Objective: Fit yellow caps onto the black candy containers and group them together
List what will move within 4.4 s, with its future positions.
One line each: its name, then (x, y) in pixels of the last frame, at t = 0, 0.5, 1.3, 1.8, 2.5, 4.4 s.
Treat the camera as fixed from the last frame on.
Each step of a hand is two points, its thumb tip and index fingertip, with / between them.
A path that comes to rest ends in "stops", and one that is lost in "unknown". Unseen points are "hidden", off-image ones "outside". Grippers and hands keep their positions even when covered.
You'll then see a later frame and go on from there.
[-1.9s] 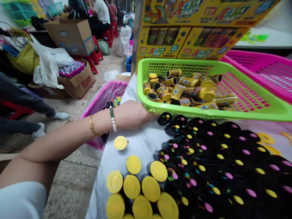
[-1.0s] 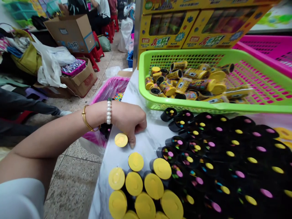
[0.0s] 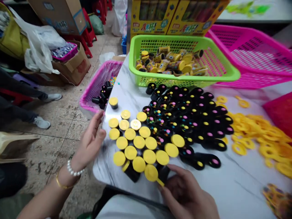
black container with yellow cap: (114, 103) (114, 103) (114, 103) (111, 107) (134, 93) (134, 93)
black container with yellow cap: hidden outside (183, 218) (161, 208) (162, 212) (170, 214)
black container with yellow cap: (131, 171) (127, 178) (128, 177) (128, 181) stops
left hand: (104, 128)/(102, 111) (133, 186)/(106, 160) (133, 187)/(121, 179) (108, 112)/(106, 99) unknown

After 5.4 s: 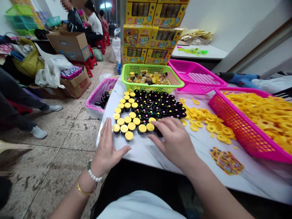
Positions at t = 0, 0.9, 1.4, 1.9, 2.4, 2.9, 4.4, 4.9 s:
black container with yellow cap: (142, 129) (142, 129) (142, 129) (142, 129) (142, 129) (142, 129) (133, 132) (132, 134)
black container with yellow cap: (150, 128) (151, 130) (146, 113) (131, 116) hidden hidden hidden hidden
left hand: (128, 145)/(110, 119) (127, 117)/(126, 112) (122, 117)/(120, 109) (119, 119)/(118, 109) (121, 118)/(122, 105) (110, 106)/(113, 100) (111, 89)/(123, 89) (115, 88)/(113, 87)
right hand: (148, 135)/(150, 126) (149, 131)/(149, 127) (142, 115)/(145, 110) (125, 118)/(127, 108) (152, 153)/(149, 144) (136, 144)/(138, 125) (135, 143)/(135, 128) (138, 142)/(135, 130)

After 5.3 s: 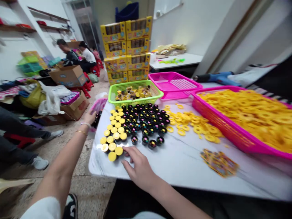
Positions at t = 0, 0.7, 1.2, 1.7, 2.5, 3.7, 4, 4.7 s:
black candy container: (152, 144) (152, 144) (154, 143) (152, 159) (151, 165) (150, 162) (152, 164) (151, 170)
yellow flip cap: hidden hidden (180, 142) (184, 154) (153, 164) (152, 162) (153, 163) (151, 167)
left hand: (98, 109)/(96, 108) (148, 186)/(150, 177) (156, 151)/(154, 141) (153, 164)/(152, 161) (157, 167)/(153, 163) (155, 168)/(156, 157) (155, 170)/(156, 160) (152, 171)/(152, 165)
right hand: (126, 161)/(122, 149) (181, 147)/(177, 143) (178, 146)/(182, 146) (187, 155)/(182, 151) (151, 160)/(157, 161) (151, 157)/(157, 160) (160, 158)/(161, 165) (150, 161)/(153, 164)

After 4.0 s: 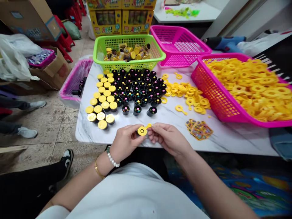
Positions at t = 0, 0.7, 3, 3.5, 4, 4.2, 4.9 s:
right hand: (150, 127)/(149, 132) (140, 129)/(142, 132) unknown

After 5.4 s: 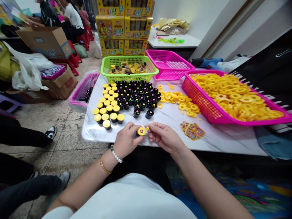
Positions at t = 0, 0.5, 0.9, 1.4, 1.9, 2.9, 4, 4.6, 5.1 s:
black candy container: (140, 133) (140, 134) (139, 133) (119, 125) stops
yellow flip cap: (141, 131) (141, 132) (141, 131) (119, 124) stops
black candy container: (136, 113) (136, 113) (136, 113) (136, 113) (136, 113) (137, 114) (141, 133) stops
yellow flip cap: hidden hidden hidden hidden hidden (164, 124) (145, 132) stops
left hand: (142, 135)/(143, 129) (142, 137)/(143, 135) (142, 138)/(142, 135) (118, 139)/(117, 135) (133, 143)/(135, 141) (141, 117)/(138, 113) (143, 136)/(143, 130) (144, 135)/(142, 132) (144, 131)/(149, 134)
right hand: (149, 126)/(148, 128) (140, 130)/(145, 131) (139, 134)/(139, 128) (120, 131)/(126, 124) (178, 108)/(177, 110) (160, 136)/(166, 125) (145, 124)/(145, 124) (142, 126)/(145, 128) (141, 126)/(146, 128)

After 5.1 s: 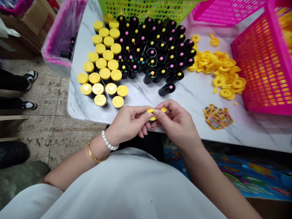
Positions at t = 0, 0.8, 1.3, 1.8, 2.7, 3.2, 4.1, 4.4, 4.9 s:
black candy container: (150, 117) (153, 117) (147, 120) (146, 112) (130, 95) stops
yellow flip cap: (152, 114) (155, 115) (152, 116) (149, 109) (131, 93) stops
black candy container: (167, 89) (167, 89) (167, 89) (167, 89) (167, 89) (167, 89) (146, 117) (147, 116) (147, 120)
yellow flip cap: hidden hidden hidden hidden hidden hidden (163, 117) (163, 115) (151, 121)
left hand: (153, 116)/(160, 119) (153, 121)/(155, 111) (149, 121)/(152, 118) (150, 117)/(152, 110) (161, 117)/(158, 100) (166, 99)/(161, 97) (147, 119)/(145, 113) (149, 120)/(148, 111) (150, 121)/(149, 115)
right hand: (152, 111)/(156, 112) (156, 117)/(159, 113) (148, 119)/(154, 117) (147, 112)/(150, 116) (213, 88)/(205, 88) (203, 76)/(207, 69) (163, 119)/(166, 116) (163, 118)/(165, 113) (150, 114)/(149, 113)

